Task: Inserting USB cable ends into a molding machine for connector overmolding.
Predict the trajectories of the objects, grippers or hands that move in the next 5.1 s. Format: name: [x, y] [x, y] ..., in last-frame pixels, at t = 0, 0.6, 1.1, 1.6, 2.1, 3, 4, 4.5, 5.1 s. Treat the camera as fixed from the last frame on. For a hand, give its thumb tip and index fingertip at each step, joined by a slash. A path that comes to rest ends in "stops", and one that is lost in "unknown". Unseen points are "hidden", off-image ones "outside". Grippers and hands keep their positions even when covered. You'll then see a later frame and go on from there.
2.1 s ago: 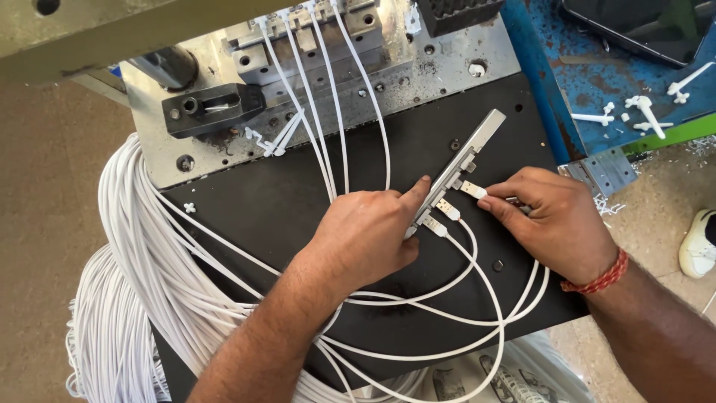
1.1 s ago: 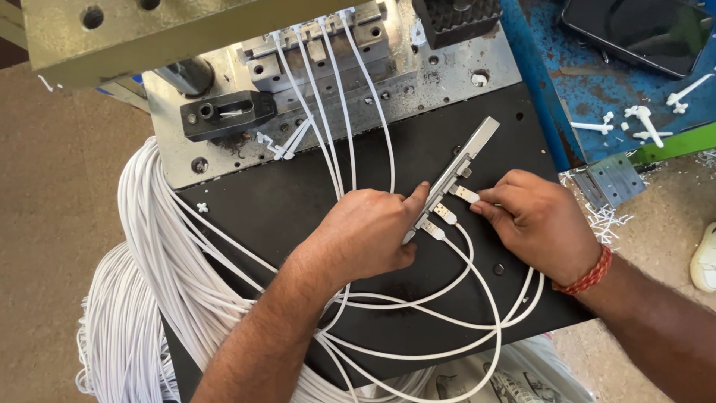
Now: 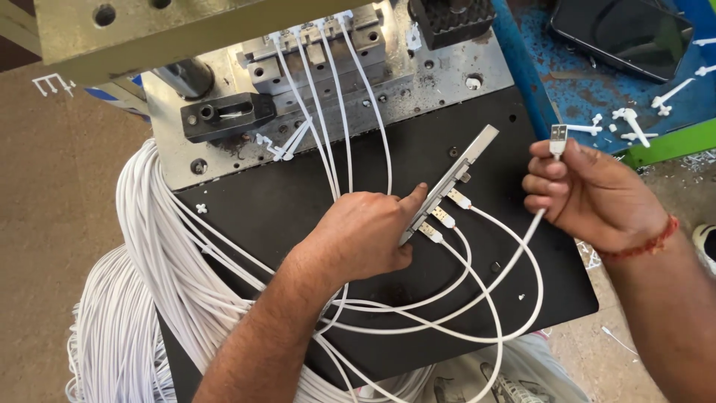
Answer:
metal connector holder bar: [451, 182] [451, 183] [449, 184] [441, 184] [440, 184] [434, 211] [440, 204] stops
bunch of four white cables: [345, 146] [345, 146] [345, 146] [345, 146] [345, 146] [345, 146] [351, 166] [353, 167] [385, 181]
white USB cable: [483, 296] [504, 294] [501, 299] [508, 276] stops
left hand: [398, 256]/[415, 184] [397, 258]/[415, 185] [399, 260]/[417, 188] [433, 226]/[437, 198] [441, 218]/[438, 196] [438, 219]/[446, 198] [345, 131]/[283, 91] [330, 118]/[326, 105] [386, 148]/[404, 174]
right hand: [552, 157]/[523, 160] [486, 194]/[488, 184] [469, 196]/[476, 188] [350, 21]/outside outside [336, 29]/[328, 16] outside [411, 7]/outside [404, 76]/[406, 42]

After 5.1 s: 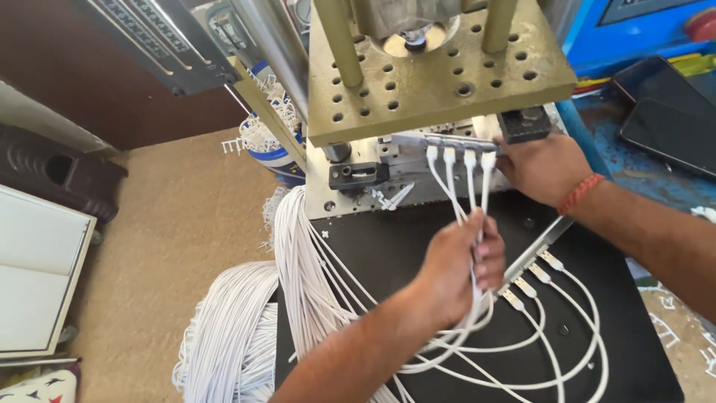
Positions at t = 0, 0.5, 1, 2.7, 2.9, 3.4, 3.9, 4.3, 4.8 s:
metal connector holder bar: [526, 257] [526, 257] [511, 299] hidden hidden hidden hidden hidden hidden
metal connector holder bar: [447, 142] [476, 218] [473, 245] stops
white USB cable: [604, 364] [604, 364] [603, 402] [462, 301] [466, 294] stops
white USB cable: [584, 360] [584, 360] [584, 388] [496, 246] [503, 237] [505, 247] stops
right hand: [499, 166]/[503, 142] [516, 229]/[513, 201] [531, 309]/[517, 273] [479, 83]/[445, 71] [475, 83]/[446, 77] [468, 134]/[467, 126] [456, 152]/[458, 140] [447, 157]/[461, 155] [440, 162]/[449, 163]

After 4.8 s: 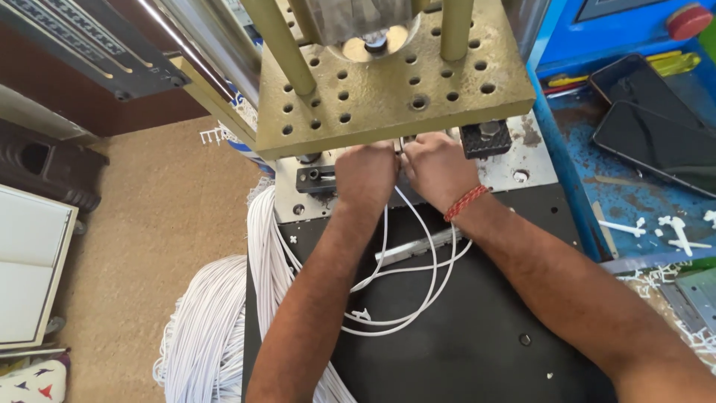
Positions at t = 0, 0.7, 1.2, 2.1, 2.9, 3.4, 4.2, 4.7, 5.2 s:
left hand: [390, 158]/[385, 156] [386, 158]/[376, 148] [380, 163]/[373, 151] [391, 178]/[378, 153] outside/[222, 394] unknown
right hand: [402, 158]/[412, 158] [403, 156]/[413, 159] [404, 158]/[414, 141] [398, 178]/[401, 143] [661, 297]/[664, 261] unknown

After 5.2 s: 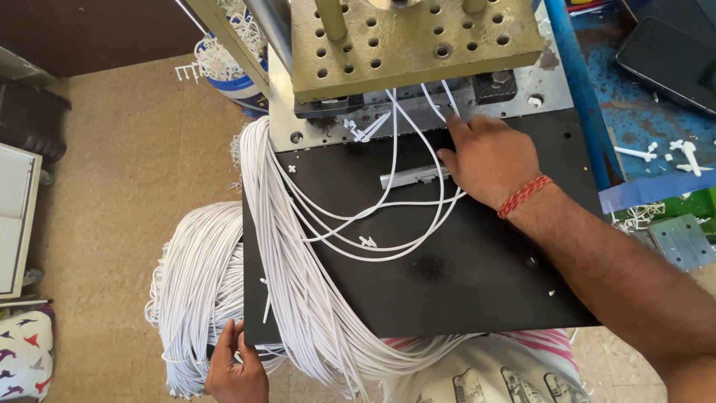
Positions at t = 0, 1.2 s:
metal connector holder bar: [436, 174] [525, 213]
left hand: [242, 335]/[228, 323] [249, 354]/[230, 342]
right hand: [447, 156]/[457, 119] [503, 397]/[475, 365]

